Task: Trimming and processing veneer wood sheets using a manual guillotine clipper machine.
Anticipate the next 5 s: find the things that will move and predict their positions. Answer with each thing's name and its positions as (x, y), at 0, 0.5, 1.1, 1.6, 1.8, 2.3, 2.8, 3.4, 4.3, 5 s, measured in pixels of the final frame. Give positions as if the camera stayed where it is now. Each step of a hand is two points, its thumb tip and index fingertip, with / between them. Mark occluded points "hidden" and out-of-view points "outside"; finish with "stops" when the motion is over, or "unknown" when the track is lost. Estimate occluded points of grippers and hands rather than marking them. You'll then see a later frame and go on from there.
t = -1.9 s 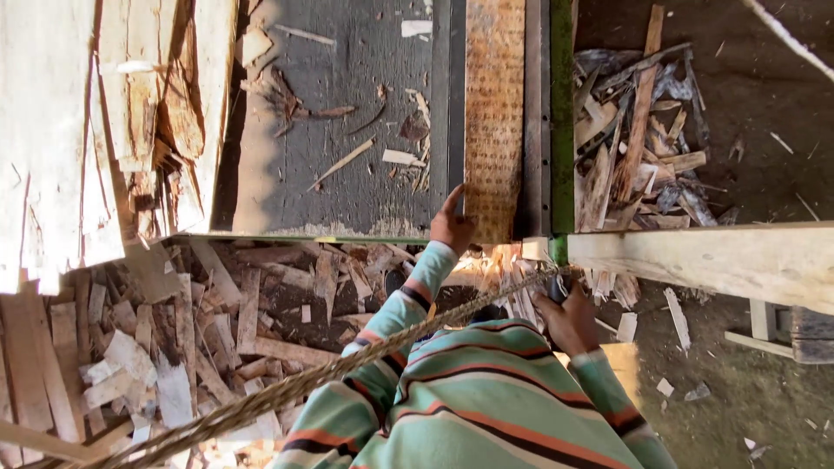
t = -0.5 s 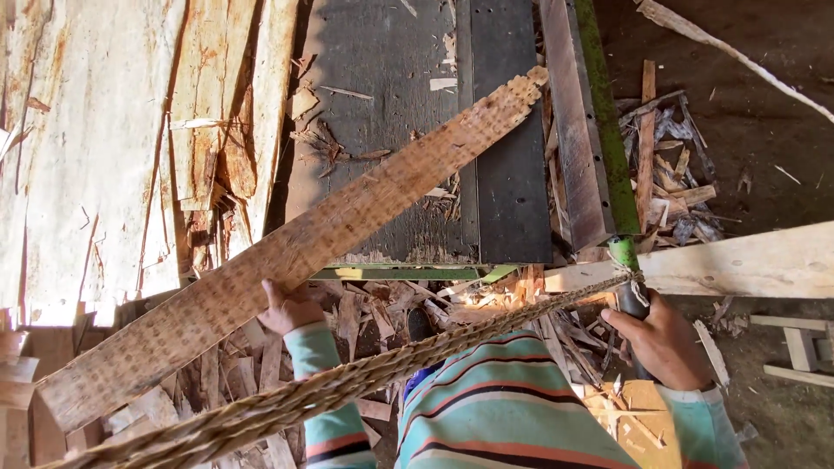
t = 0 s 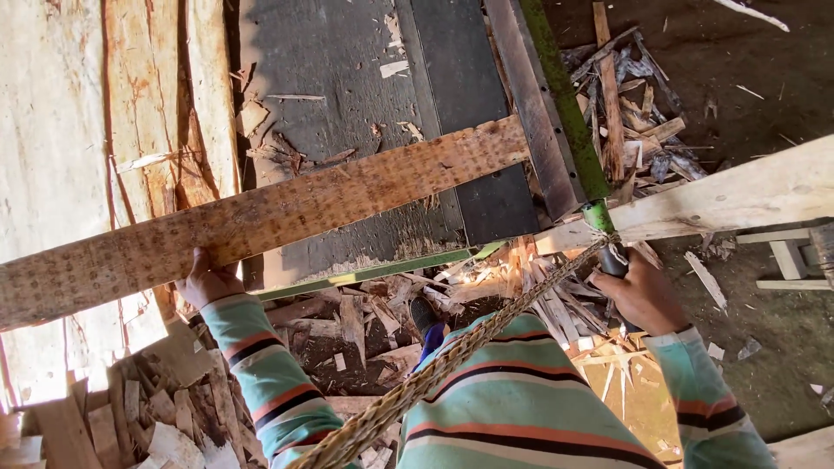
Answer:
narrow speckled veneer strip: (261, 219) (272, 203) (282, 216) (316, 258) (315, 230) (395, 181) (398, 192) (384, 153) (415, 170) (459, 148)
green guillotine blade lever with black handle: (550, 111) (566, 113) (555, 109) (569, 157) stops
left hand: (198, 246)/(184, 246) (213, 223)/(214, 214) (210, 241)/(214, 236) (212, 230)/(217, 225) (224, 212)/(232, 201) (434, 276)/(439, 266) (425, 272)/(423, 258) (460, 285)/(462, 271) (455, 282)/(444, 257) (479, 277)/(469, 261)
right hand: (599, 276)/(614, 266) (617, 279)/(633, 269) (606, 276)/(622, 272) (509, 320)/(518, 292) (516, 321)/(518, 308) (497, 295)/(498, 269) (472, 332)/(485, 288) (466, 332)/(467, 292) (511, 304)/(506, 296) (521, 309)/(518, 288)

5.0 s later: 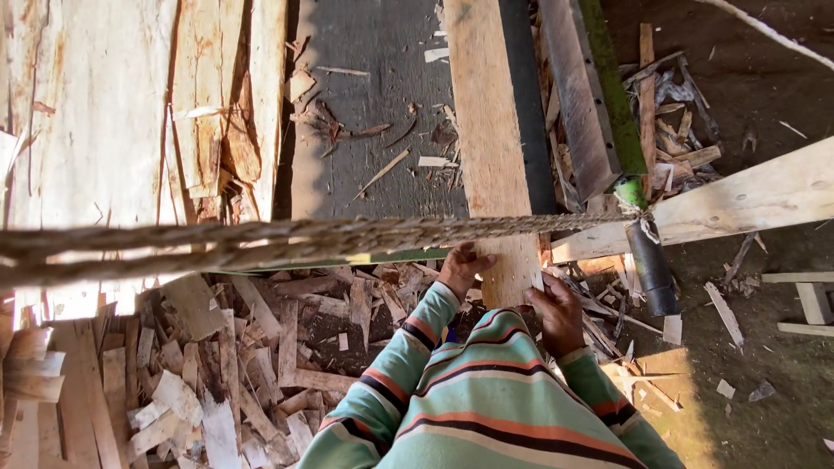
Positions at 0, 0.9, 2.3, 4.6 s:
narrow speckled veneer strip: (489, 130) (502, 62) (470, 132) hidden
green guillotine blade lever with black handle: (596, 104) (571, 53) (565, 104) hidden
wide ragged veneer sheet with holes: (91, 130) (91, 130) (91, 130) (47, 177)
left hand: (492, 257)/(485, 244) (513, 192)/(491, 156) (464, 248)/(454, 219) (193, 295)/(206, 291)
right hand: (529, 291)/(529, 273) (602, 262)/(618, 240) (594, 263)/(613, 255) unknown

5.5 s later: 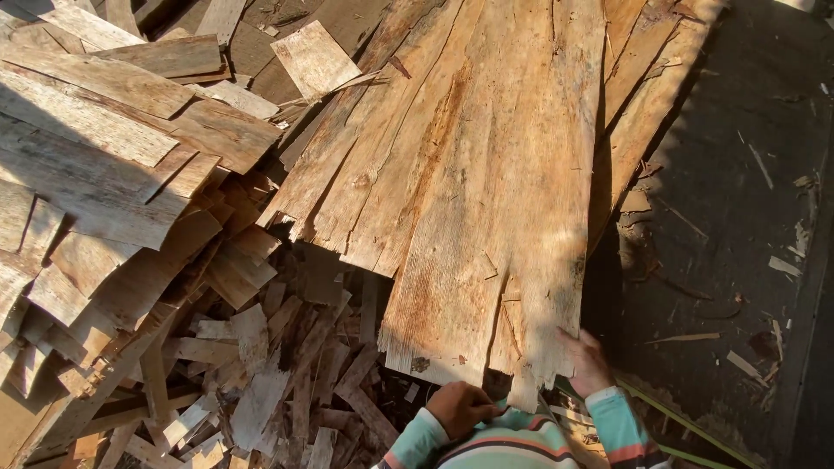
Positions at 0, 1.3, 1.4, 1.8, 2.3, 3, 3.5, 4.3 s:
wide ragged veneer sheet with holes: (508, 189) (539, 226) (539, 221) (543, 205) (540, 210) (594, 235) (579, 233) (599, 257)
left hand: (496, 400)/(490, 401) (466, 348)/(464, 333) (473, 350)/(471, 333) (474, 356)/(473, 333) (473, 355)/(470, 337) (401, 316)/(398, 301) (379, 297)/(362, 272) (543, 391)/(539, 352)
right hand: (565, 326)/(560, 323) (470, 372)/(504, 313) (473, 369)/(508, 308) (477, 378)/(501, 320) (499, 367)/(506, 342) (755, 397)/(751, 404) (689, 435)/(691, 433) (694, 458)/(691, 444)

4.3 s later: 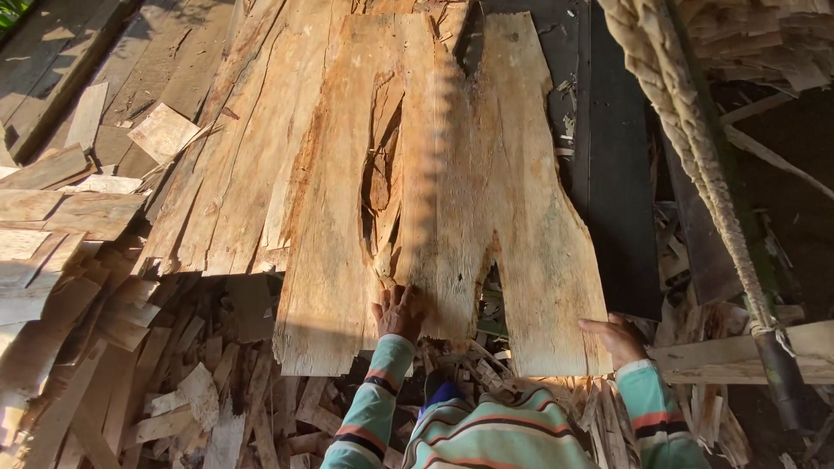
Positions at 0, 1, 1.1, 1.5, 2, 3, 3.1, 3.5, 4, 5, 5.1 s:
green guillotine blade lever with black handle: (704, 182) (704, 182) (704, 182) (704, 182) (704, 182) (739, 183) (732, 185) (714, 201) (728, 205) (692, 179) (688, 180)
wide ragged veneer sheet with holes: (443, 195) (464, 191) (474, 197) (494, 210) (505, 208) (513, 207) (510, 206) (494, 217) (508, 205) (516, 196) (518, 193)
left hand: (425, 315)/(413, 286) (490, 304)/(478, 281) (503, 313)/(490, 290) (532, 349)/(527, 348) (606, 368)/(596, 360) (596, 367)/(588, 345) (593, 356)/(587, 340) (587, 343)/(591, 331) (613, 321)/(602, 305) (435, 320)/(438, 322) (443, 317)/(436, 314)
right hand: (580, 322)/(586, 314) (607, 332)/(607, 330) (623, 339)/(625, 340) (643, 359)/(640, 353) (663, 391)/(655, 386) (783, 394)/(789, 391) (783, 394)/(786, 393) (754, 396)/(764, 393) (764, 390)/(779, 390) (732, 411)/(743, 394) (728, 422)/(735, 391)

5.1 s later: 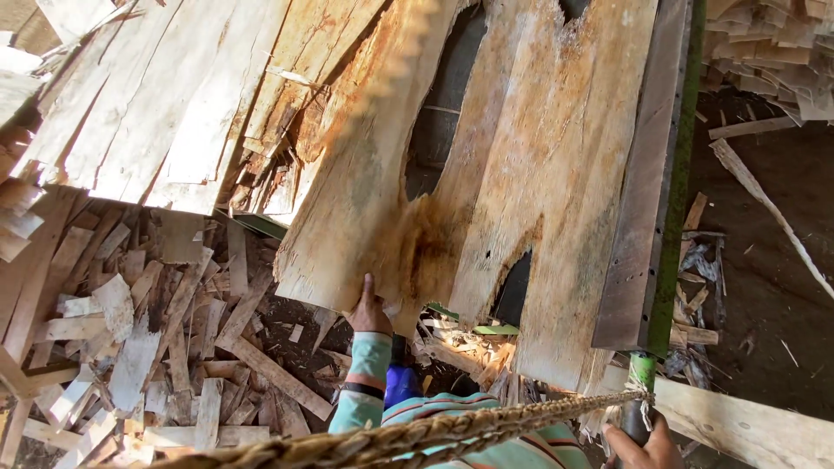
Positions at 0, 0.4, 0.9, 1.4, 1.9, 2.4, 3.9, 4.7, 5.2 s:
green guillotine blade lever with black handle: (655, 189) (656, 198) (650, 191) (656, 193) (673, 203) (683, 218) (651, 233) (648, 221) (673, 210)
wide ragged veneer sheet with holes: (476, 163) (464, 160) (478, 168) (478, 169) (546, 195) (488, 154) (467, 159) (465, 148) (459, 153)
left hand: (365, 279)/(361, 274) (351, 271)/(358, 270) (355, 317)/(361, 305) (304, 248)/(303, 239) (405, 290)/(415, 258) (331, 193)/(332, 169) (531, 285)/(521, 269) (520, 288)/(509, 274) (485, 346)/(480, 340)
right hand: (604, 435)/(623, 408) (606, 429)/(622, 416) (602, 439)/(620, 412) (611, 424)/(627, 418) (614, 418)/(630, 414) (610, 425)/(629, 421) (597, 420)/(615, 414) (573, 413)/(589, 412) (603, 399)/(583, 395)

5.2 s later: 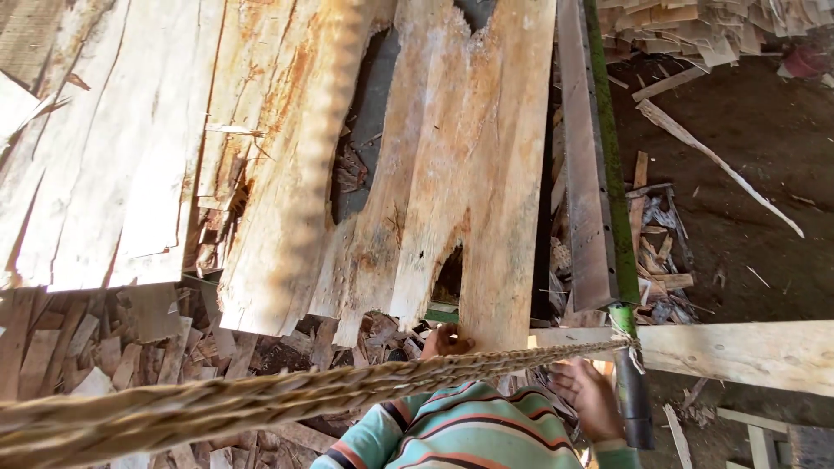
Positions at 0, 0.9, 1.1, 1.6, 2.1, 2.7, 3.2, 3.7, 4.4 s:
wide ragged veneer sheet with holes: (397, 163) (403, 155) (407, 156) (403, 157) (403, 147) (417, 157) (400, 103) (379, 157) (364, 154)
long jagged-edged veneer piece: hidden hidden hidden hidden hidden hidden hidden (452, 157) (486, 188)
left hand: (470, 339)/(465, 335) (366, 281)/(338, 254) (441, 276)/(418, 245) (396, 285)/(374, 254) (381, 299)/(367, 276) (395, 287)/(391, 274) (394, 277)/(397, 271) (372, 294)/(382, 291) (381, 288)/(378, 302)
right hand: (587, 358)/(570, 359) (519, 282)/(558, 260) (523, 283)/(550, 259) (517, 284)/(535, 258) (515, 271)/(536, 243) (425, 222)/(437, 177) (408, 259)/(433, 232) (425, 285)/(439, 256) (529, 318)/(527, 316)

